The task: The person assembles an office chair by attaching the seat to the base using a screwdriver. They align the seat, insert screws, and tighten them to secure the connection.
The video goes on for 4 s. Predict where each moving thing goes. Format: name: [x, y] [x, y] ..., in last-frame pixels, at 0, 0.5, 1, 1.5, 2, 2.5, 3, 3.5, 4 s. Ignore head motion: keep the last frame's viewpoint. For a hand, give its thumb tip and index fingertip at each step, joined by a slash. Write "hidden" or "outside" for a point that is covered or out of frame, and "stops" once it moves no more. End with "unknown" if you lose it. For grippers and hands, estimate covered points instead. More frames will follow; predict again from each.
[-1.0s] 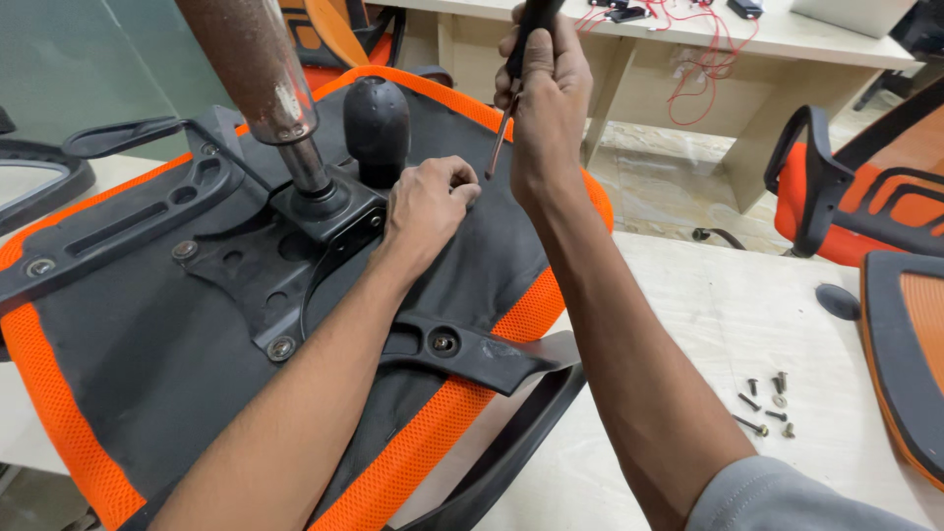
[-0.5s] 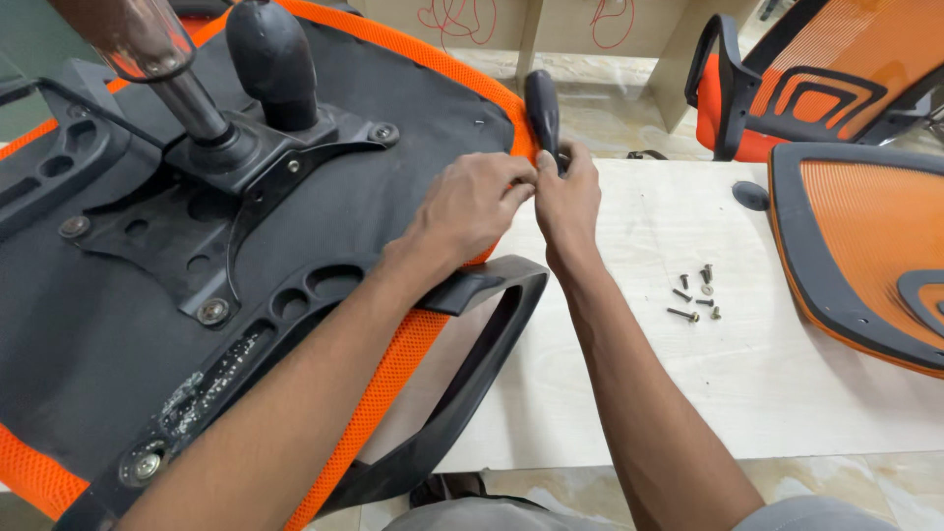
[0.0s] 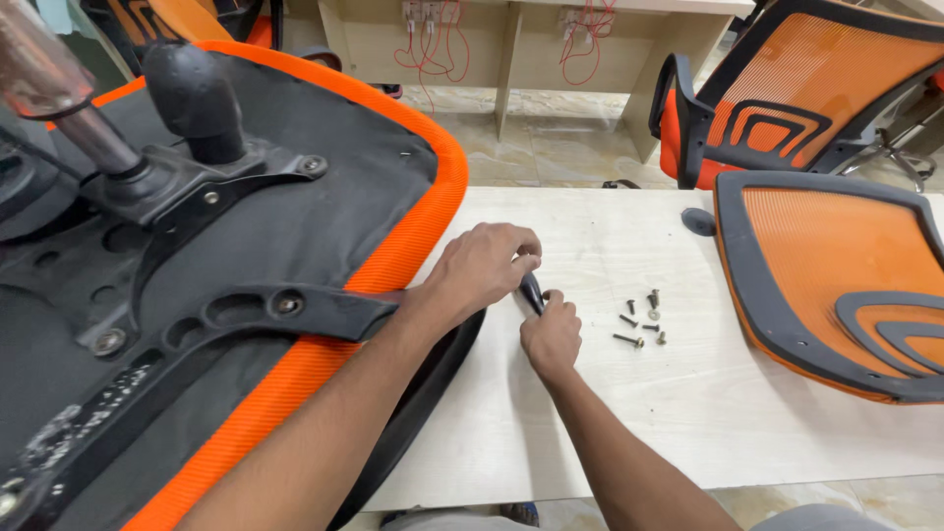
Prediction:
black-handled screwdriver: [540, 307] [566, 321] [593, 329] [605, 337] [624, 337] [605, 355] stops
orange and black chair seat with armrests: [118, 243] [118, 243] [118, 243] [118, 243] [118, 243] [118, 243] [118, 243] [155, 239] [155, 223]
left hand: [528, 263]/[528, 260] [562, 363]/[541, 320] [575, 352]/[589, 300] [604, 350]/[603, 329] [571, 327]/[572, 301] [445, 402]/[434, 423] outside [131, 467]/[167, 431] [214, 454]/[234, 416]
right hand: [537, 318]/[548, 297] [561, 344]/[570, 309] [598, 359]/[597, 321] [633, 347]/[631, 313] [590, 329]/[586, 294] [453, 385]/[449, 362] outside/[274, 461] outside/[217, 522] [323, 487]/[320, 452]

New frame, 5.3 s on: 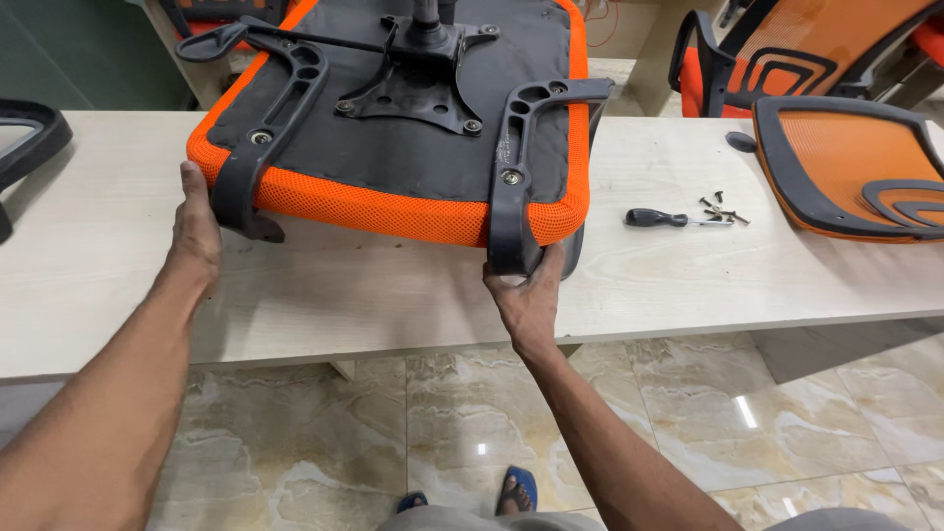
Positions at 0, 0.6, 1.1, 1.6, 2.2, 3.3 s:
orange and black chair seat with armrests: [413, 89] [419, 94] [421, 93] [445, 100] [439, 105] [434, 94]
left hand: [187, 169]/[216, 188] [198, 222]/[251, 233] [261, 268]/[306, 288] [337, 295]/[360, 307] [297, 189]/[318, 192] [392, 202]/[376, 212]
right hand: [485, 268]/[540, 225] [535, 267]/[567, 243] [561, 225]/[589, 196] [588, 209]/[625, 194] [532, 182]/[589, 195] [587, 133]/[591, 139]

